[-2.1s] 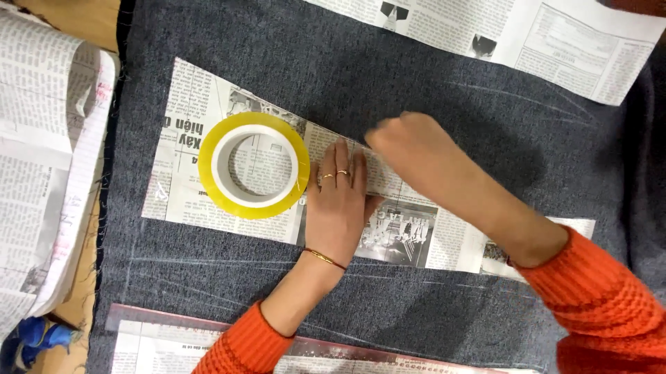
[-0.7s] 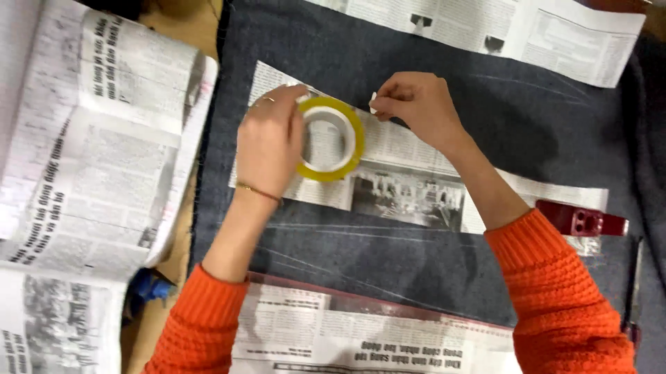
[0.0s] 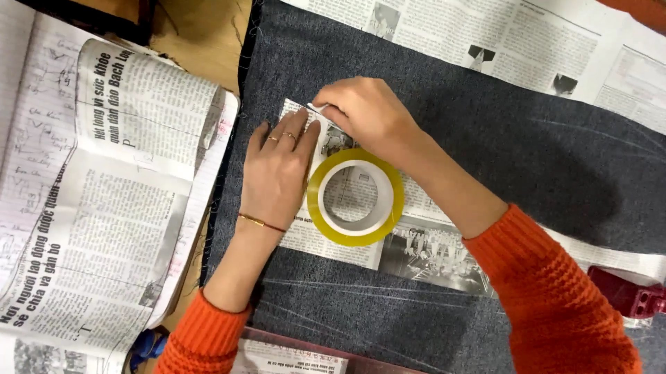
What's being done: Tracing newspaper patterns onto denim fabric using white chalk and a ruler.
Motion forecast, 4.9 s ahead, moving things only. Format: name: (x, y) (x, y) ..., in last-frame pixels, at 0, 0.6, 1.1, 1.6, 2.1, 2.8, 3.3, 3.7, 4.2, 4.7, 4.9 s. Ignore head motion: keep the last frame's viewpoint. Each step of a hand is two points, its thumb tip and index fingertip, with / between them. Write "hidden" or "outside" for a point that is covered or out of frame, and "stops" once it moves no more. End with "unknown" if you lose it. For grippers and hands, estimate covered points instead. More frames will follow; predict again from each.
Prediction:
white tailor's chalk: (315, 108) (332, 116) (346, 122) (349, 130) (384, 141) (444, 154) (422, 153) (345, 176) (246, 188) hidden hidden
left hand: (310, 143)/(319, 125) (316, 143)/(315, 129) (322, 154)/(334, 132) (317, 159)/(339, 134) (321, 165)/(339, 134) (315, 162)/(333, 138) (293, 241)/(289, 222) (292, 240)/(290, 227) (299, 229)/(288, 217) (302, 238)/(298, 213) (304, 240)/(302, 212)
right hand: (324, 106)/(316, 110) (316, 94)/(311, 107) (353, 126)/(351, 130) (364, 141)/(362, 139) (393, 149)/(386, 151) (447, 164)/(446, 171) (419, 156)/(426, 152) (343, 182)/(349, 174) (255, 180)/(253, 185) (259, 198)/(266, 202) (257, 198)/(264, 203)

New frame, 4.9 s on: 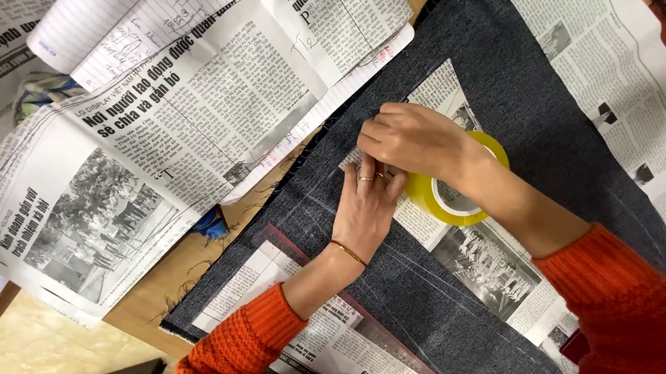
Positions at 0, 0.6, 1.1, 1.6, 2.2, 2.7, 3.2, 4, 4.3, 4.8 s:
white tailor's chalk: hidden hidden hidden hidden (479, 189) (392, 324) outside outside outside (560, 369)
left hand: (376, 199)/(393, 172) (385, 177)/(395, 158) (400, 161)/(403, 147) (400, 150)/(408, 136) (377, 170)/(385, 163) (339, 180)/(348, 177) (400, 314)/(412, 309) (480, 371)/(496, 364) (507, 367)/(538, 364) (526, 358)/(552, 356)
right hand: (372, 139)/(375, 146) (426, 97)/(422, 110) (412, 94)/(411, 113) (448, 76)/(437, 85) (485, 196)/(479, 191) (391, 327)/(395, 321) outside outside outside (560, 373)/(559, 368)

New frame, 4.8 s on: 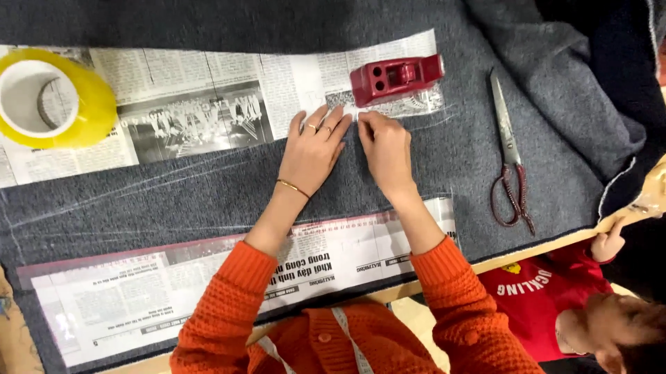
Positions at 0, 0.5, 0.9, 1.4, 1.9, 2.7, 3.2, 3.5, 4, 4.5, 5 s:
white tailor's chalk: (360, 119) (383, 129) (341, 124) (366, 122) (363, 167) (308, 130) (368, 126) (404, 123) (387, 117) (418, 112) (448, 107)
left hand: (342, 140)/(350, 116) (342, 131)/(347, 119) (338, 117)/(335, 105) (340, 119)/(336, 104) (310, 115)/(312, 103) (311, 124)/(297, 99) (313, 127)/(298, 99) (318, 126)/(304, 100) (384, 167)/(373, 132) (385, 167)/(371, 133) (406, 169)/(400, 132)
right hand: (362, 122)/(359, 120) (384, 139)/(378, 135) (350, 122)/(347, 125) (374, 121)/(379, 136) (367, 179)/(356, 168) (316, 132)/(315, 132) (356, 125)/(347, 128) (406, 124)/(403, 120) (391, 117)/(387, 116) (391, 117)/(392, 124) (454, 107)/(453, 106)

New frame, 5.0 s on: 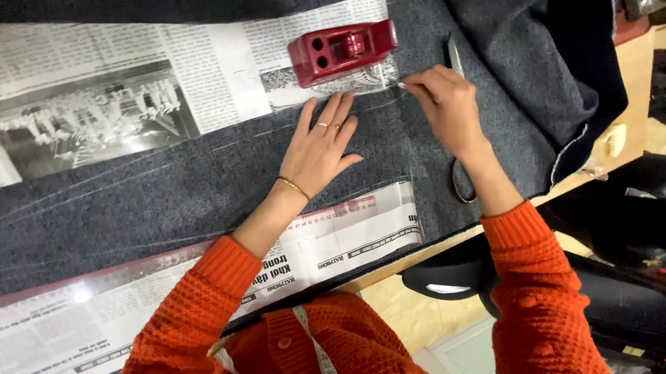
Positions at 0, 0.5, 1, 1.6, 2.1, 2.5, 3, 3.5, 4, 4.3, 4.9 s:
white tailor's chalk: (402, 85) (371, 90) (372, 140) (373, 196) (336, 255) (243, 291) (111, 311) outside outside outside outside
left hand: (362, 156)/(351, 116) (375, 151)/(358, 110) (374, 152)/(358, 116) (337, 268)/(327, 241) (304, 309)/(297, 293) (252, 331)/(246, 315) (193, 356)/(190, 336) (126, 298)/(107, 290) outside outside outside
right hand: (407, 86)/(407, 84) (381, 94)/(375, 89) (404, 92)/(399, 98) (377, 194)/(377, 186) (339, 253)/(337, 242) (243, 291)/(239, 286) (112, 308)/(107, 303) (3, 291)/outside outside outside outside

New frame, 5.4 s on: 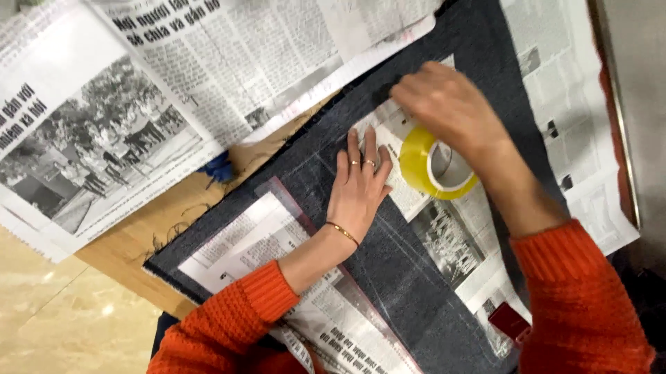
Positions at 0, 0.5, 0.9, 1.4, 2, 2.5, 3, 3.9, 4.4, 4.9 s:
white tailor's chalk: hidden hidden hidden (479, 40) (465, 53) (456, 58) (473, 9) (438, 354) (447, 361) (455, 365)
left hand: (389, 181)/(381, 144) (388, 147)/(397, 134) (395, 144)/(399, 126) (403, 134)/(409, 122) (422, 113)/(431, 98) (427, 106)/(441, 84) (423, 101)/(438, 88) (408, 266)/(432, 252) (421, 346)/(442, 338) (483, 306)/(498, 305)
right hand: (410, 102)/(401, 101) (424, 83)/(410, 79) (409, 91)/(408, 100) (487, 33)/(489, 44) (469, 54)/(471, 58) (460, 60)/(465, 65) (478, 9)/(478, 16) (443, 358)/(444, 357) outside (452, 365)/(457, 363)

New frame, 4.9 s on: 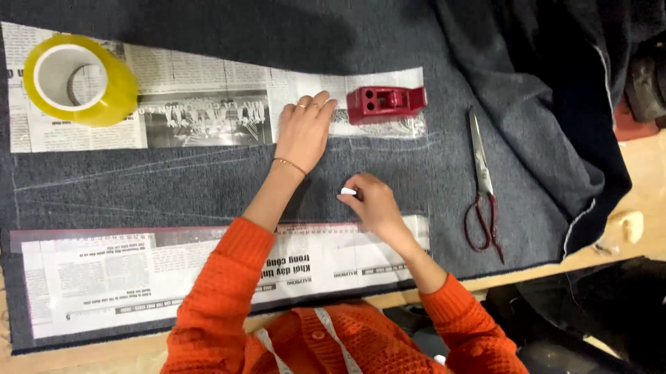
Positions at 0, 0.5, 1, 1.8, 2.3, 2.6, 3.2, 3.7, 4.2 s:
yellow tape roll: (79, 81) (79, 81) (79, 81) (79, 81) (79, 81) (86, 89) (116, 50) (262, 5) outside
white tailor's chalk: (348, 191) (348, 56) (342, 70) (444, 122) hidden hidden hidden (449, 124) (449, 124)
red tape dispenser: (386, 104) (386, 104) (386, 104) (386, 104) (380, 103) (379, 104) (378, 103) (400, 31) (395, 8)
left hand: (327, 119)/(334, 104) (334, 106)/(337, 82) (330, 102)/(336, 79) (239, 96)/(240, 76) (127, 120)/(88, 95) (132, 108)/(102, 106) (168, 81)/(136, 79) (280, 55)/(262, 37) (313, 41)/(301, 19)
right hand: (342, 194)/(348, 187) (350, 57)/(345, 48) (342, 66)/(340, 60) (448, 110)/(457, 105) (368, 125)/(374, 81) (367, 127)/(370, 84) (369, 122)/(374, 82) (390, 50)/(399, 10) (388, 29)/outside

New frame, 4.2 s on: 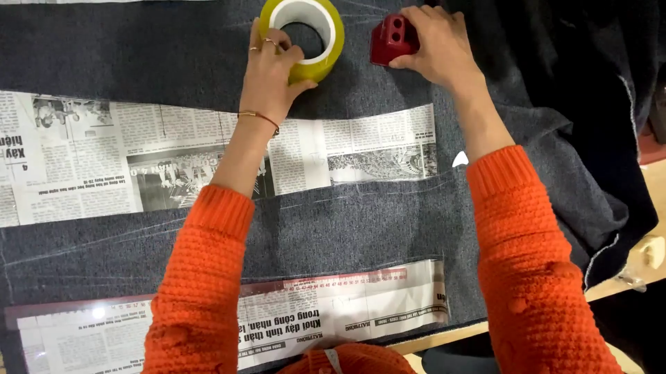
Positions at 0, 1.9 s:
yellow tape roll: (302, 35) (304, 57)
red tape dispenser: (400, 39) (419, 60)
left hand: (313, 81)/(299, 61) (311, 226)/(305, 211)

